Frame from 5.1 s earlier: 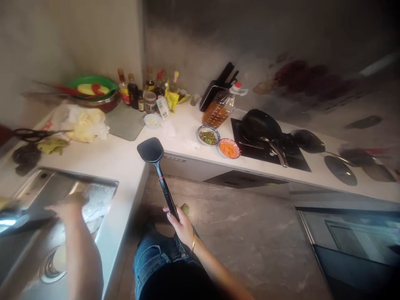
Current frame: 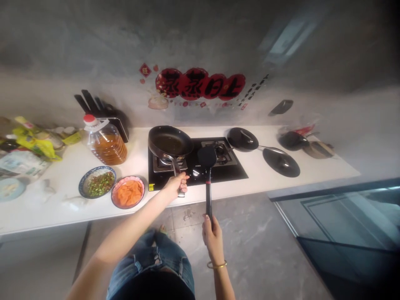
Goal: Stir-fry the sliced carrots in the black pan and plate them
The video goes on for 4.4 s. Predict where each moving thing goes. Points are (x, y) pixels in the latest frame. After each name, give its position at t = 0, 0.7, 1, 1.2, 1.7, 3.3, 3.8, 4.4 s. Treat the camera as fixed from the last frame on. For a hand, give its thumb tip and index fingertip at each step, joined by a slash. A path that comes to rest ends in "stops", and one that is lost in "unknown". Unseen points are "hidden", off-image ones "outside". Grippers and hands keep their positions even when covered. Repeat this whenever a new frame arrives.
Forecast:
black spatula: (208, 187) (206, 188) (207, 189) (206, 189) (204, 189) hidden (192, 189) (197, 188)
left hand: (186, 173)/(189, 177) (182, 190)/(182, 197) (181, 190)/(182, 197) (179, 188)/(181, 195) (179, 171)/(185, 179) (179, 188)/(181, 194) (179, 187)/(182, 193) (127, 205)/(124, 206)

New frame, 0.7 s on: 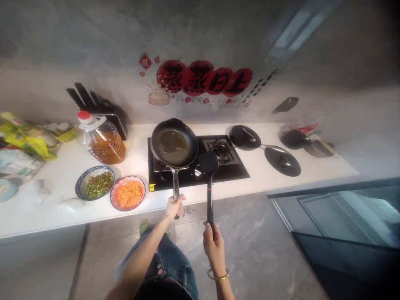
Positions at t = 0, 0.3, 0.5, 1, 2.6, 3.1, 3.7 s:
black spatula: (210, 192) (211, 192) (209, 192) (207, 192) hidden (195, 192) (200, 192)
left hand: (185, 192)/(184, 199) (183, 193)/(184, 199) (181, 191)/(183, 198) (182, 174)/(188, 182) (181, 191)/(183, 196) (181, 190)/(185, 197) (126, 207)/(124, 208)

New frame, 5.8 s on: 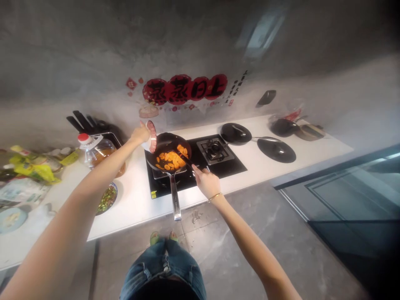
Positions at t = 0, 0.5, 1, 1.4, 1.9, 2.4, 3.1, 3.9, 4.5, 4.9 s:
black spatula: (186, 161) (181, 155) (200, 167) (190, 160) (185, 158) (181, 151) (183, 152) (177, 153) (191, 157) (191, 152)
red and white patterned plate: (151, 137) (144, 132) (129, 161) (131, 206) stops
sliced carrots: (171, 158) (174, 157) (176, 157) (168, 158) (162, 156) (163, 155) (169, 159) stops
left hand: (151, 131)/(140, 123) (137, 126)/(137, 121) (119, 167)/(115, 158) (129, 214)/(123, 209) (129, 216)/(125, 210) (128, 218)/(115, 220) (175, 197)/(179, 199) (179, 196)/(182, 199) stops
right hand: (196, 174)/(193, 165) (195, 173)/(195, 163) (208, 176)/(206, 168) (198, 159)/(198, 160) (193, 158)/(194, 160) (187, 157)/(187, 154) (193, 156)/(190, 153) (184, 157)/(182, 154) (197, 155)/(195, 154) (198, 151)/(197, 152)

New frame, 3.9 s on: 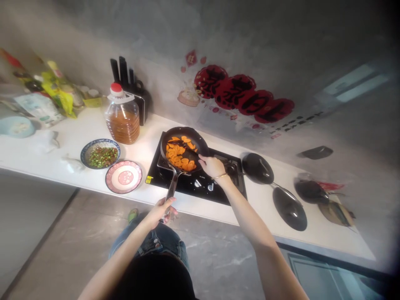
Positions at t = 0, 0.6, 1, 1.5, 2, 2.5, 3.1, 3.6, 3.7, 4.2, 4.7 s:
black spatula: (195, 153) (207, 165) (210, 161) (192, 155) (222, 167) (193, 157) (202, 151) (209, 167) (198, 169) (197, 176) (197, 176)
right hand: (201, 161)/(199, 157) (217, 168)/(214, 165) (219, 165)/(216, 164) (202, 164)/(200, 159) (232, 171)/(228, 168) (199, 161)/(197, 156) (206, 160)/(205, 157) (216, 174)/(213, 170) (205, 179)/(204, 173) (202, 185)/(200, 187) (207, 177)/(208, 176)

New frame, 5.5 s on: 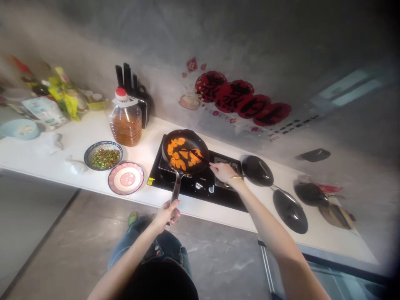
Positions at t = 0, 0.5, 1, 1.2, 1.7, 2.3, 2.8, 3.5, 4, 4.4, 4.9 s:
black spatula: (204, 161) (205, 156) (208, 173) (196, 161) (215, 174) (202, 169) (195, 163) (196, 155) (209, 157) (205, 157) (202, 156)
left hand: (179, 199)/(180, 202) (153, 212)/(154, 207) (164, 208)/(167, 208) (177, 199)/(180, 205) (181, 198)/(180, 198) stops
right hand: (212, 166)/(209, 163) (211, 163)/(209, 161) (220, 175)/(214, 171) (204, 168)/(202, 163) (226, 175)/(220, 173) (209, 171)/(205, 167) (202, 169)/(199, 165) (204, 159)/(202, 156) (213, 163)/(210, 160) unknown

